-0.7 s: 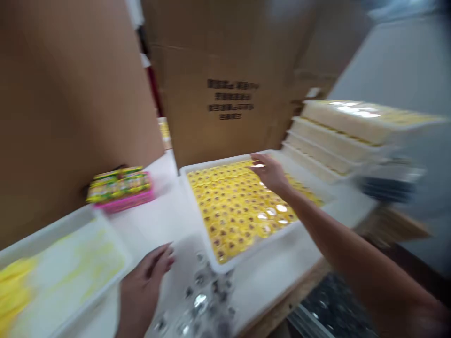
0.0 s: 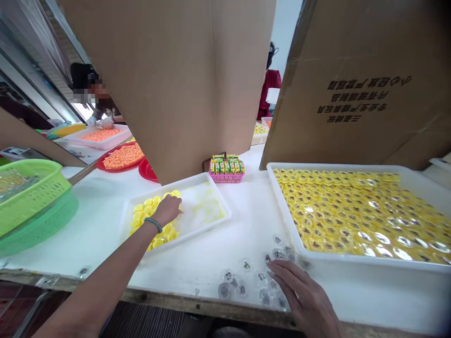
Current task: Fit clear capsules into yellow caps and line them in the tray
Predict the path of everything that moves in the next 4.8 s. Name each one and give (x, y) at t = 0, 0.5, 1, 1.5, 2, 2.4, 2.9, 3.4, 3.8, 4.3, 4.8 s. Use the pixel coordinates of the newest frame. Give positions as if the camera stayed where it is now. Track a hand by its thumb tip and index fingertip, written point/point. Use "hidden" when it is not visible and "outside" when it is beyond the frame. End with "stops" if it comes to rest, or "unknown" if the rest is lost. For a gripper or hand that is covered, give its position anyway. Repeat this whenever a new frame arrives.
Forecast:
yellow plastic cap: hidden (178, 204) (194, 203) (191, 203) (189, 204) (190, 206) (188, 205) (191, 215) (208, 245) (216, 257) (213, 253)
clear plastic capsule: hidden hidden hidden hidden hidden hidden hidden hidden hidden (247, 274) (236, 253)
left hand: (180, 210)/(181, 206) (180, 207)/(182, 204) (194, 207)/(197, 198) (193, 206)/(193, 193) (193, 207)/(193, 200) (194, 209)/(194, 201) (194, 207)/(189, 204) (191, 216)/(195, 208) (213, 241)/(212, 237) (220, 252)/(223, 250) (220, 255)/(222, 245)
right hand: (281, 277)/(270, 264) (247, 258)/(236, 252) (200, 203)/(196, 195) (196, 203)/(193, 200) (191, 200)/(192, 202) (194, 199)/(196, 203) (194, 202)/(195, 203) (214, 204)/(211, 203) (242, 262)/(237, 255) (252, 269)/(243, 269) (234, 259)/(237, 257)

